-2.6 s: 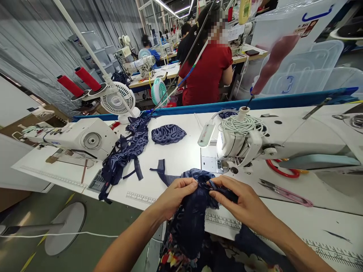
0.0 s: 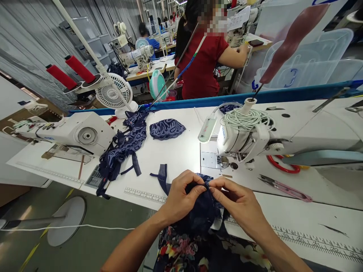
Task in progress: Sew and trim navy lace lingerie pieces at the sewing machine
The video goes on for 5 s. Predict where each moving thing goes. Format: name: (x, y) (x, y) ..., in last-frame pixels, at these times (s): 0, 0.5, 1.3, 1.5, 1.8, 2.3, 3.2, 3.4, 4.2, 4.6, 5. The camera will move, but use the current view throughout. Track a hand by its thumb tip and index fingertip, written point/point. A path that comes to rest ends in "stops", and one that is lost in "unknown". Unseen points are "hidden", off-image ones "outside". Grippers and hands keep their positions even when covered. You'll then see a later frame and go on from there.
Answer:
navy lace bra: (200, 212) (201, 210) (198, 206) (202, 209) (204, 209) (205, 211) (170, 160) (180, 162) (180, 155) (183, 149) (182, 151)
left hand: (204, 186)/(204, 188) (205, 186)/(204, 188) (197, 176)/(197, 179) (201, 178)/(202, 181) (206, 182)/(204, 184) (202, 183)/(203, 187) (193, 176)/(199, 178) (211, 181)/(210, 185) (213, 175)/(214, 173) (219, 170)/(220, 169) (215, 171)/(222, 168)
right hand: (210, 187)/(209, 189) (212, 190)/(211, 189) (223, 186)/(221, 183) (222, 192)/(219, 189) (212, 190)/(212, 197) (215, 189)/(217, 193) (201, 168)/(195, 170) (222, 174)/(209, 173) (240, 170)/(232, 169) (239, 172)/(234, 170) (239, 170)/(237, 175)

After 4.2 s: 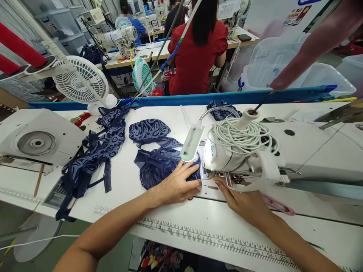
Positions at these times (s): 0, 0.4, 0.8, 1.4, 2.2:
navy lace bra: (162, 164) (165, 157) (164, 159) (167, 160) (168, 158)
left hand: (197, 190)/(199, 185) (204, 184)/(205, 182) (199, 183)/(207, 179) (200, 185)/(205, 181) (193, 185)/(203, 181)
right hand: (226, 183)/(218, 180) (225, 184)/(219, 180) (225, 182)/(222, 186) (225, 182)/(217, 182) (214, 189)/(206, 181)

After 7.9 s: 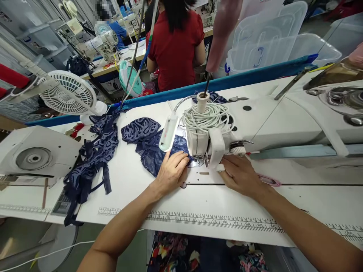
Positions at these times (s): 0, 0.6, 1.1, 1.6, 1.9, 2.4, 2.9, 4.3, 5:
navy lace bra: (159, 153) (146, 162) (171, 206) (227, 245) (199, 246) (205, 252) (209, 248) (171, 222) (163, 225)
left hand: (185, 167)/(189, 162) (166, 170)/(170, 170) (159, 189)/(161, 205) (196, 208)/(196, 210) (192, 212)/(193, 210) (199, 220)/(197, 219) (202, 220)/(200, 223) (156, 195)/(163, 193) (154, 218)/(156, 216)
right hand: (221, 162)/(218, 168) (208, 170)/(209, 176) (187, 204)/(190, 205) unknown

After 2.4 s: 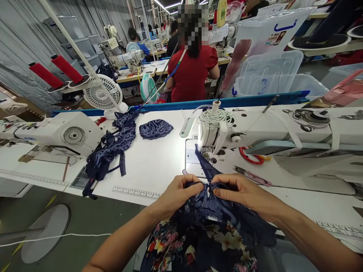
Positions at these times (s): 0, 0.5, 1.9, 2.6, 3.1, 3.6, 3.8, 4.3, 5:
navy lace bra: (209, 208) (212, 207) (188, 180) (177, 190) (180, 194) (177, 193) (177, 193) (170, 195) (179, 185)
left hand: (207, 184)/(203, 190) (209, 185)/(205, 193) (178, 163)/(184, 161) (170, 186)/(173, 182) (166, 184)/(171, 185) (168, 173)/(170, 176) (170, 173)/(172, 175) (152, 177)/(158, 177) (194, 162)/(196, 161)
right hand: (211, 190)/(213, 194) (211, 190)/(211, 190) (205, 204)/(198, 190) (184, 179)/(180, 178) (189, 181)/(186, 184) (185, 175)/(177, 172) (183, 175)/(175, 167) (165, 182)/(164, 186) (197, 172)/(201, 175)

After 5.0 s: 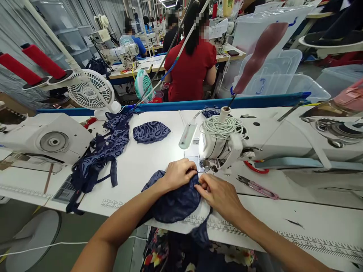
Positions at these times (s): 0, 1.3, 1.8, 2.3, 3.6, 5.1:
navy lace bra: (177, 199) (175, 186) (176, 183) (177, 183) (174, 172) (183, 168)
left hand: (194, 171)/(195, 170) (198, 184)/(201, 175) (199, 179)/(202, 171) (199, 179)/(202, 171) (183, 182)/(191, 179) (196, 171)/(199, 172)
right hand: (197, 184)/(201, 188) (214, 178)/(201, 172) (223, 173)/(224, 183) (214, 175)/(209, 175) (229, 207)/(214, 197) (225, 185)/(204, 180)

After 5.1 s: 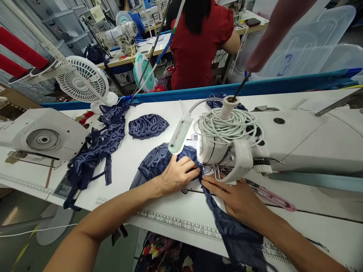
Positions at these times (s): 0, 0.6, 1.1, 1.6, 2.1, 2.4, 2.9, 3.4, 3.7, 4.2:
left hand: (193, 173)/(197, 174) (193, 180)/(201, 181) (191, 172)/(199, 171) (185, 179)/(197, 179) (194, 180)/(202, 180) (195, 184)/(204, 180) (194, 176)/(201, 174) (192, 173)/(198, 175) (189, 176)/(199, 177) (195, 178)/(199, 179)
right hand: (227, 190)/(202, 183) (225, 195)/(204, 190) (225, 193)/(202, 181) (223, 198)/(202, 190) (222, 199)/(202, 190) (222, 202)/(203, 192) (224, 200)/(202, 184) (226, 194)/(202, 180) (225, 196)/(202, 185) (225, 193)/(202, 186)

